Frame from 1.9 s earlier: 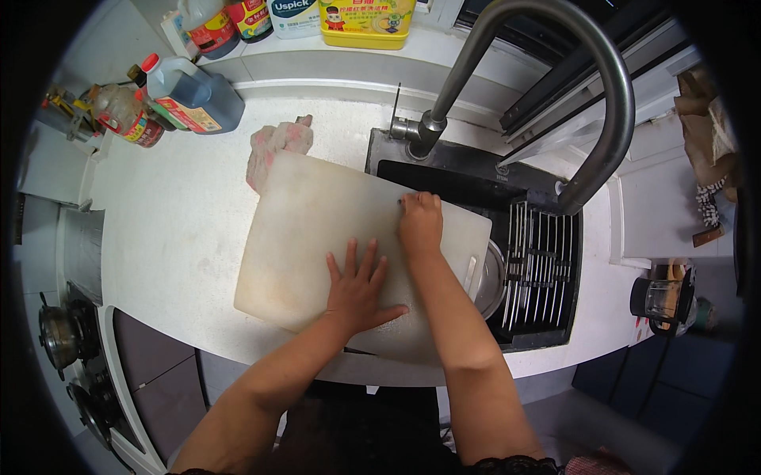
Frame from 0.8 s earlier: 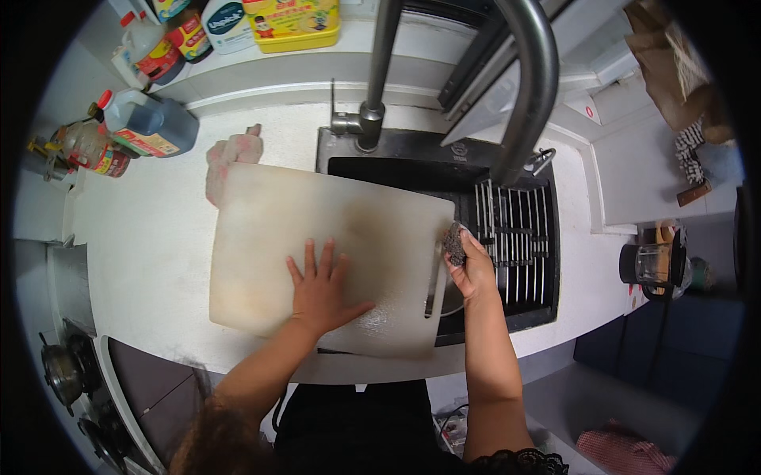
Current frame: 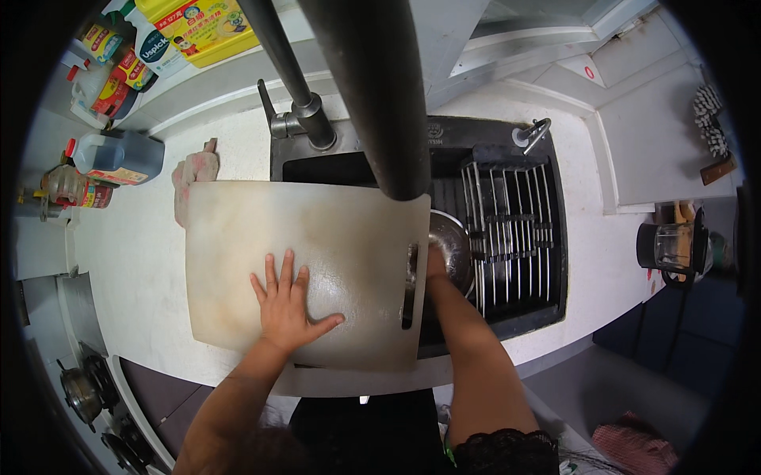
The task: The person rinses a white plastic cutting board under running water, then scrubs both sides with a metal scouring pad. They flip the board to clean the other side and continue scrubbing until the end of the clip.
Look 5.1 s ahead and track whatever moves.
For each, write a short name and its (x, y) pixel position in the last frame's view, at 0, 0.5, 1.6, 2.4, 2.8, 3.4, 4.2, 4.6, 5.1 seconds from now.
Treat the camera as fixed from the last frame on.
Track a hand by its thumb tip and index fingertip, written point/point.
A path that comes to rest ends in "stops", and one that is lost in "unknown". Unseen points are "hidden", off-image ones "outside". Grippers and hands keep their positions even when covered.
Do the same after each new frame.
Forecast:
metal scouring pad: (443, 246) (447, 249) (368, 225) (363, 235) (329, 218) (314, 206) (338, 209) (321, 247) (315, 232)
left hand: (339, 319)/(300, 270) (340, 317)/(302, 267) (346, 316)/(313, 266) stops
right hand: (426, 252)/(429, 246) (444, 253)/(444, 236) (376, 242)/(370, 218) (361, 252)/(361, 232) (344, 228)/(331, 213) (326, 220)/(316, 208) (341, 218)/(336, 210) (331, 252)/(322, 246) (326, 230)/(322, 225)

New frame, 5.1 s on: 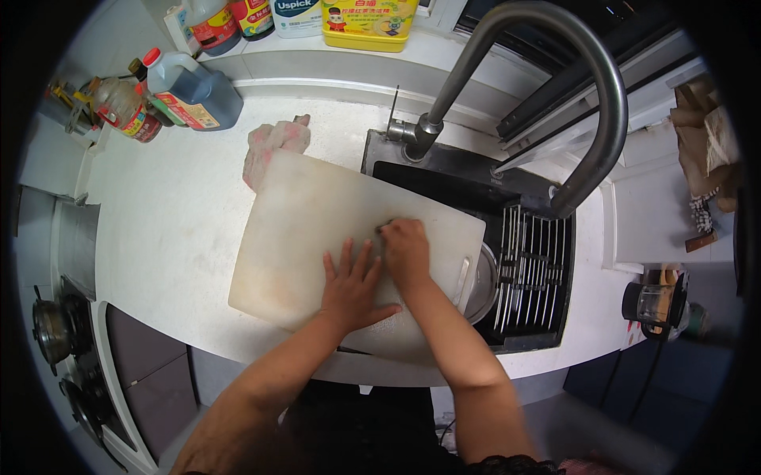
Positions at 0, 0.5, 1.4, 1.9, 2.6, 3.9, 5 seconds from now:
metal scouring pad: (384, 229) (417, 225) (432, 235) (441, 241) (396, 43) outside (383, 228)
left hand: (396, 309)/(376, 259) (395, 308)/(375, 257) (388, 303)/(369, 254) (371, 285)/(364, 244) (345, 13)/outside outside (368, 275)/(365, 242)
right hand: (395, 230)/(392, 225) (413, 234)/(411, 229) (438, 263)/(436, 252) (448, 244)/(445, 227) (406, 41)/(406, 29) outside (395, 236)/(392, 222)

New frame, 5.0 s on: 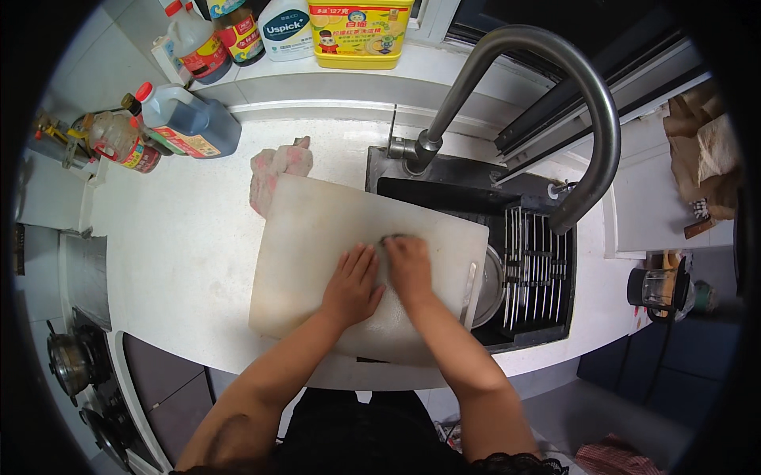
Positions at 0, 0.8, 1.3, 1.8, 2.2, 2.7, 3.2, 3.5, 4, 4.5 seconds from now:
metal scouring pad: (390, 241) (405, 219) (435, 219) (429, 225) (396, 259) (465, 237) (413, 241) (448, 228) (394, 218) (469, 225)
right hand: (402, 248)/(398, 235) (405, 227)/(402, 218) (432, 227)/(431, 222) (419, 235)/(419, 228) (401, 262)/(400, 256) (454, 245)/(452, 242) (419, 251)/(417, 244) (442, 232)/(442, 231) (391, 224)/(394, 224) (458, 220)/(455, 225)

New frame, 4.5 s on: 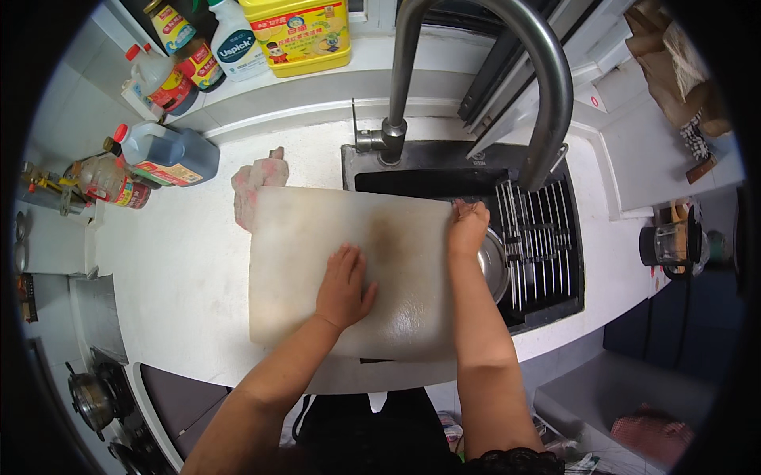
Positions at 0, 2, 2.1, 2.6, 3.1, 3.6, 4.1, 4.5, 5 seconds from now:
metal scouring pad: (458, 208) (415, 240) (396, 266) (460, 223) (476, 208) (476, 255) (471, 276) (474, 263) (474, 257)
right hand: (445, 204)/(444, 211) (411, 253)/(407, 245) (406, 267)/(404, 263) (460, 234)/(456, 228) (475, 211)/(474, 209) (475, 257)/(474, 257) (472, 275)/(470, 271) (473, 266)/(472, 261) (475, 256)/(473, 254)

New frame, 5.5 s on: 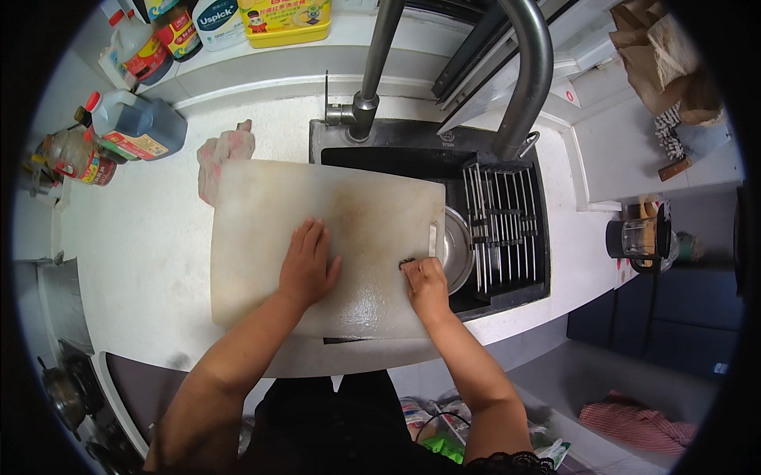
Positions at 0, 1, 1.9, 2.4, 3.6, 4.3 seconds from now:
metal scouring pad: (407, 265) (397, 257) (388, 242) (375, 265) (386, 232) (405, 257)
right hand: (412, 268)/(406, 261) (398, 268)/(393, 263) (389, 251)/(388, 247) (381, 268)/(376, 265) (397, 248)/(389, 242) (412, 261)/(407, 258)

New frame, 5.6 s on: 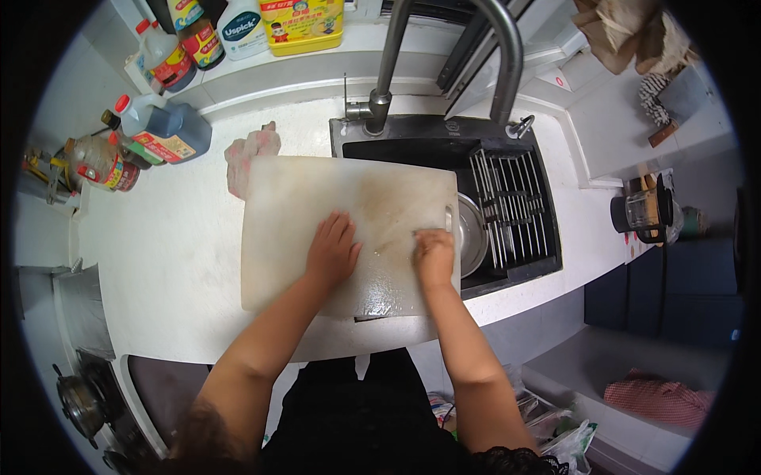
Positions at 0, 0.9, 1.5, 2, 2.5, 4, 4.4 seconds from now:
metal scouring pad: (420, 236) (425, 295) (448, 290) (453, 294) (457, 267) (429, 279) (410, 286)
left hand: (357, 247)/(351, 221) (356, 256)/(347, 222) (370, 276)/(343, 238) stops
right hand: (416, 245)/(411, 241) (429, 295)/(426, 290) (451, 292)/(450, 291) (457, 291)/(455, 290) (460, 276)/(457, 275) (433, 293)/(423, 283) (423, 295)/(416, 283)

